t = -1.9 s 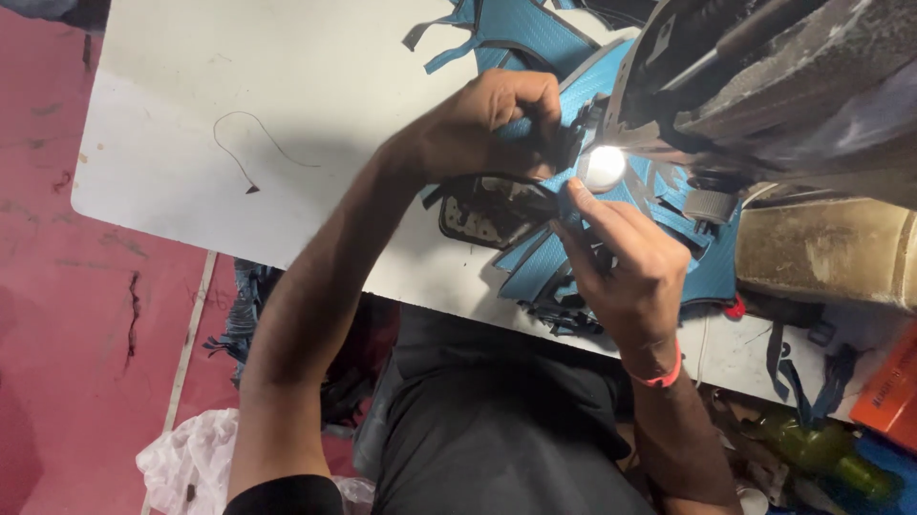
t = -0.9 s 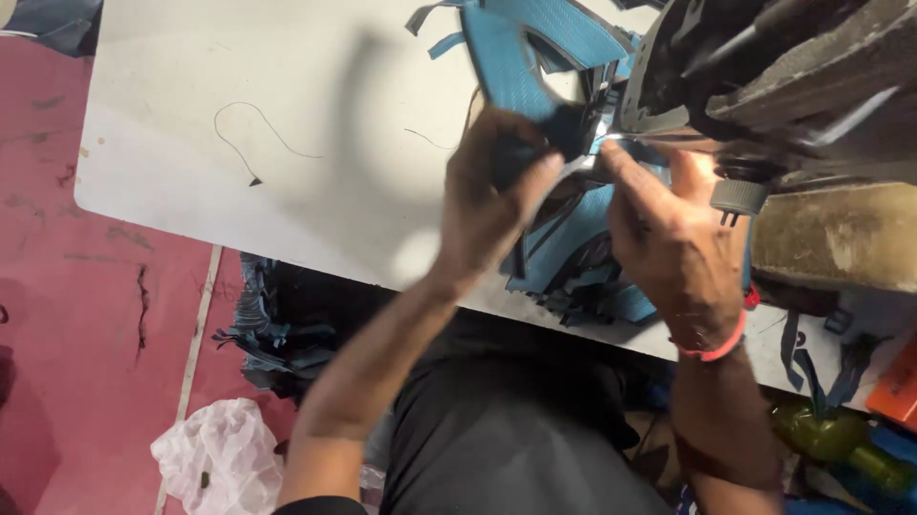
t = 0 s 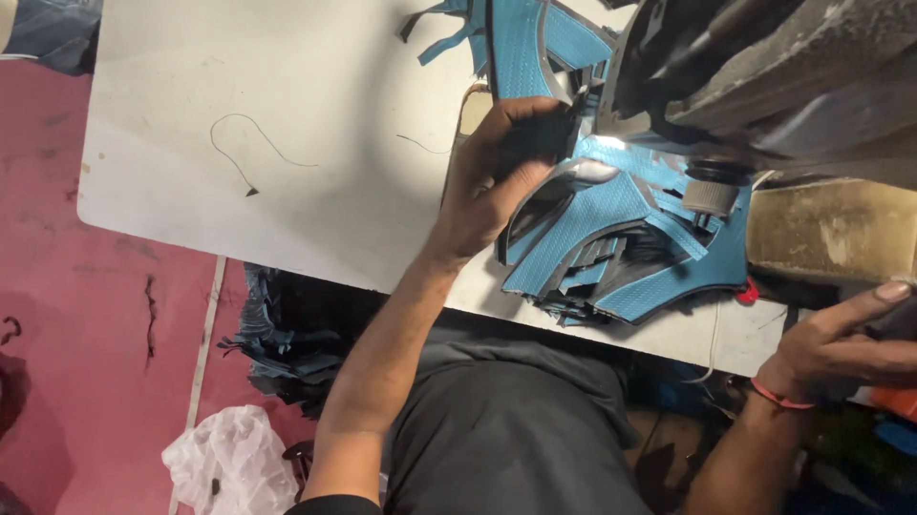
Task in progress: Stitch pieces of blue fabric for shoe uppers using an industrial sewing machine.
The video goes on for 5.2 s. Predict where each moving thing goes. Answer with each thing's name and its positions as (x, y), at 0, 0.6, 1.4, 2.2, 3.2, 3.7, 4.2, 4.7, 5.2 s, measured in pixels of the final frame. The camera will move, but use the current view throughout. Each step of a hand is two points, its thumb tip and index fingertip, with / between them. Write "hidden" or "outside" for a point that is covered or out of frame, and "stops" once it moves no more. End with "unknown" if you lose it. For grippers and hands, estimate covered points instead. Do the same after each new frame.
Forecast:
blue fabric shoe upper: (533, 100) (537, 108) (533, 165) (554, 127) (520, 79) (542, 63) (587, 51) (557, 215) (546, 215)
left hand: (548, 169)/(553, 119) (545, 162)/(555, 115) (549, 191)/(545, 140) (546, 210)/(539, 155) (558, 161)/(557, 113) (561, 130)/(564, 76) (576, 57)/(640, 47) (568, 183)/(568, 154) (545, 173)/(551, 148)
right hand: (875, 308)/outside (875, 327)/(878, 303) (572, 189)/(582, 152) (572, 182)/(580, 151) (625, 214)/(632, 179) unknown

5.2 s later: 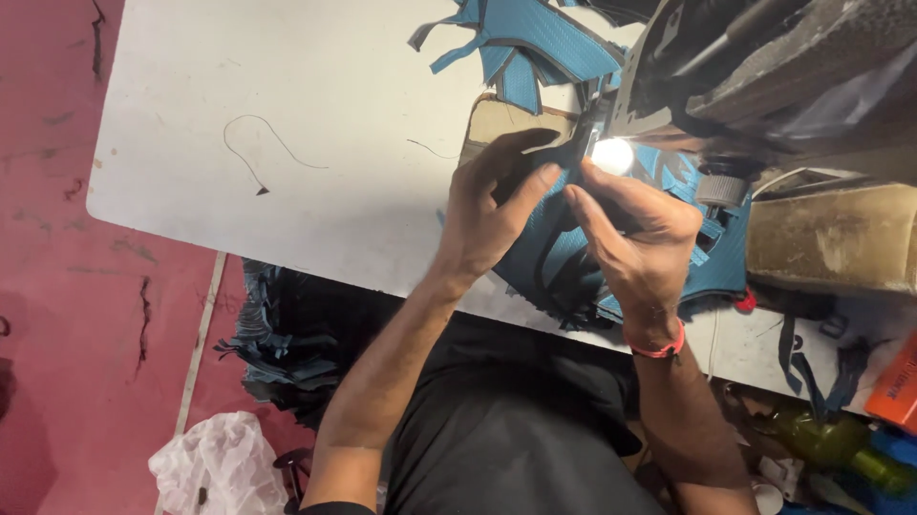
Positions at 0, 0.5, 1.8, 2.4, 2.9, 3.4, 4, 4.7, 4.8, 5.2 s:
blue fabric shoe upper: (552, 215) (555, 196) (557, 121) (577, 83) (578, 47) (570, 50) (586, 43) stops
blue fabric shoe upper: (719, 257) (719, 257) (719, 257) (719, 257) (719, 257) (719, 257) (662, 217) (619, 258) (590, 255) (559, 255)
left hand: (551, 173)/(557, 149) (543, 217)/(528, 158) (555, 209)/(540, 166) (547, 199)/(546, 151) (566, 139)/(563, 96) (564, 133)/(552, 84) (513, 178)/(512, 143) (579, 246)/(581, 212) (549, 241)/(542, 195) (551, 200)/(548, 164)
right hand: (573, 192)/(587, 163) (571, 188)/(585, 158) (573, 181)/(581, 156) (572, 188)/(583, 160) (895, 321)/(899, 295) outside/(911, 332) (739, 226)/(765, 200) (605, 276)/(642, 236) (593, 255)/(629, 211) (570, 213)/(582, 185)

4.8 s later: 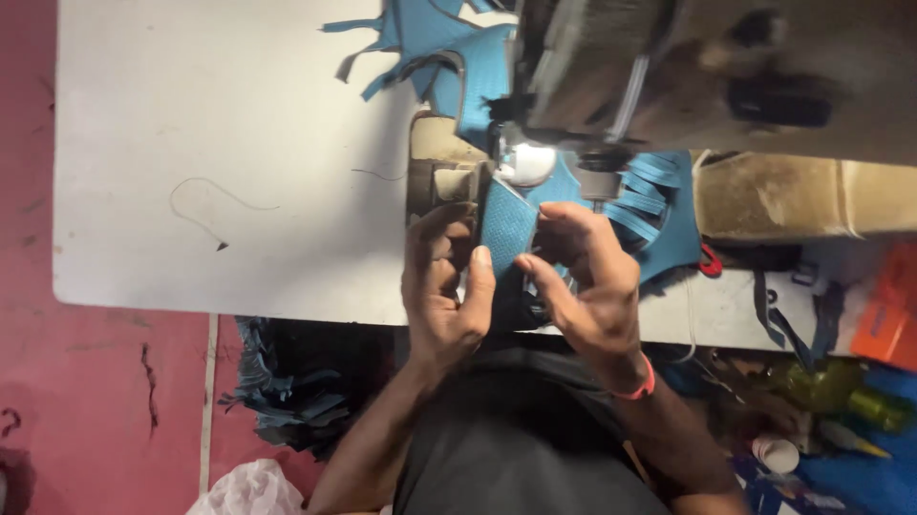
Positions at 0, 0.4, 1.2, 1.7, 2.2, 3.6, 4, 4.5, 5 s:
blue fabric shoe upper: (480, 57) (480, 57) (480, 57) (480, 57) (480, 4) (426, 45) stops
blue fabric shoe upper: (507, 265) (478, 270) (500, 246) (534, 239) (525, 208) (460, 200) (447, 158) (426, 129) (422, 123)
left hand: (482, 253)/(467, 210) (481, 212)/(471, 178) (500, 195)/(492, 161) (483, 102)/(476, 71) outside (482, 247)/(463, 193) (463, 214)/(454, 183) (458, 181)/(450, 150) (465, 166)/(449, 135)
right hand: (528, 259)/(551, 212) (501, 221)/(507, 193) (850, 288)/(915, 315) (520, 231)/(538, 214) (517, 210)/(537, 177) (501, 205)/(500, 179) (487, 210)/(488, 183) (474, 224)/(470, 194) (473, 207)/(466, 184)

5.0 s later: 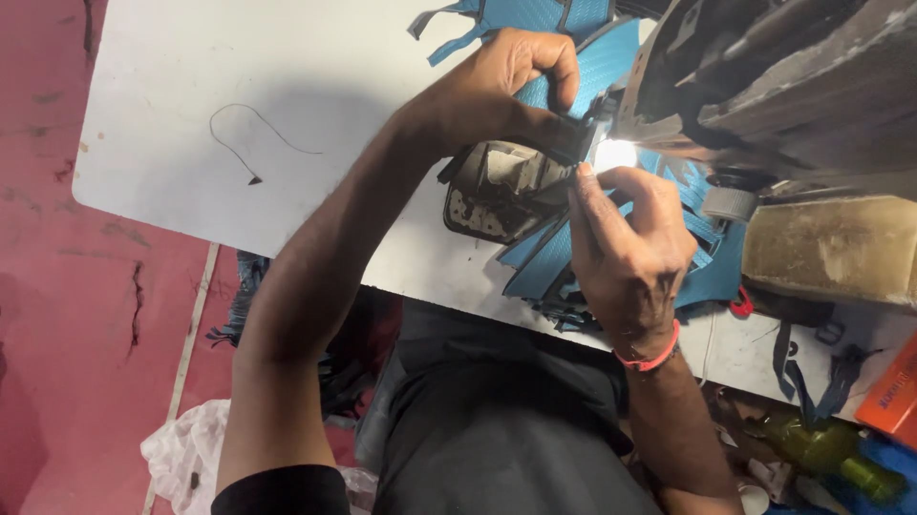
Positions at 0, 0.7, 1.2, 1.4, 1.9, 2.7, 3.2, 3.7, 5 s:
blue fabric shoe upper: (587, 86) (528, 124) (541, 126) (548, 123) (546, 118) (547, 176) (552, 154) (574, 99) (566, 68)
left hand: (576, 145)/(565, 110) (563, 169)/(545, 151) (548, 163)/(541, 126) (556, 174)/(563, 140) (559, 180)/(560, 146) (561, 188)/(557, 161) (556, 231)/(547, 197) (537, 203)/(537, 159) (579, 144)/(588, 88)
right hand: (573, 190)/(579, 165) (627, 206)/(603, 159) (880, 360)/(873, 357) (882, 334)/(867, 337) (883, 353)/(875, 358) (586, 200)/(594, 169) (583, 191)/(591, 165) (576, 189)/(582, 167) outside/(879, 345)

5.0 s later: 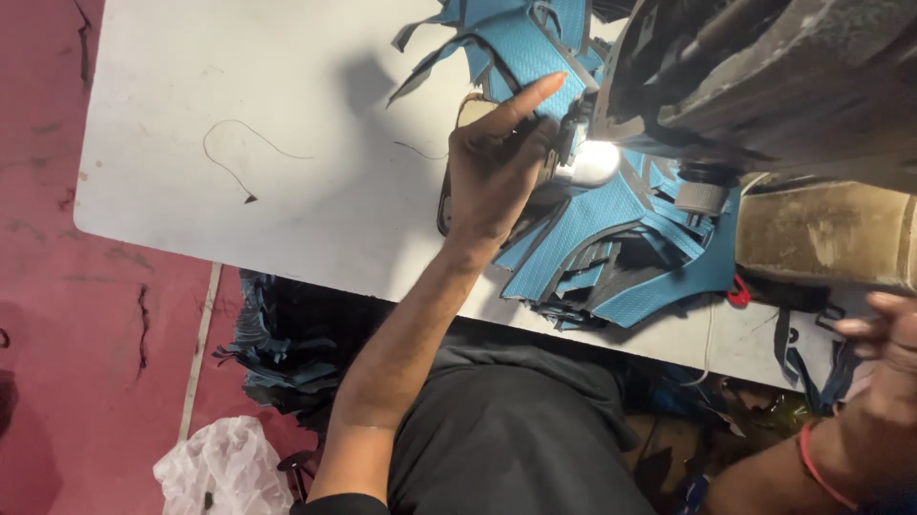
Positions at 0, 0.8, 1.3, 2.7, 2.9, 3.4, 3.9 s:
blue fabric shoe upper: (533, 60) (680, 187) (551, 219) (594, 194) (570, 199) (563, 174) (555, 123)
left hand: (553, 133)/(556, 78) (552, 28)/(642, 24) (556, 173)/(555, 151) (544, 198)/(536, 145) (547, 199)/(532, 141) (548, 178)/(524, 118) (544, 216)/(533, 178)
right hand: (915, 320)/(871, 314) (749, 246)/(775, 233) (571, 203)/(587, 152) (571, 184)/(587, 156) (572, 182)/(581, 156) (569, 187)/(576, 160) (565, 186)/(575, 158)

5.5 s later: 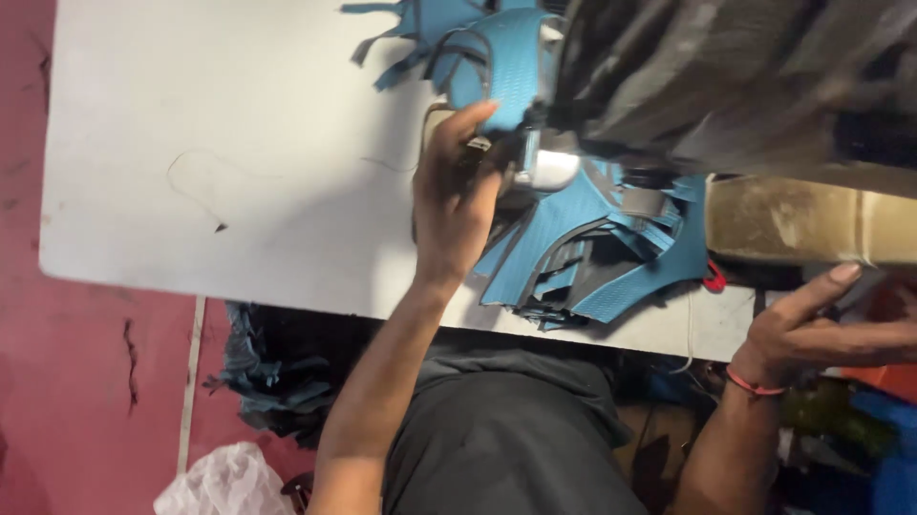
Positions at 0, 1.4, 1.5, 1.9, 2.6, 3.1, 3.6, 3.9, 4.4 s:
blue fabric shoe upper: (587, 203) (587, 203) (587, 203) (587, 203) (662, 227) (821, 341) (517, 291) (483, 267) (477, 259)
left hand: (504, 159)/(497, 119) outside outside outside (664, 328)/(702, 264) (686, 375)/(732, 323) (516, 260)/(510, 224) (481, 219)/(474, 185) (481, 202)/(474, 167)
right hand: (845, 274)/outside (893, 286)/outside (903, 284)/outside (894, 311)/outside (844, 318)/(890, 304) (801, 289)/(820, 270) (532, 266)/(535, 258) (522, 251)/(526, 222) (852, 337)/(853, 337)

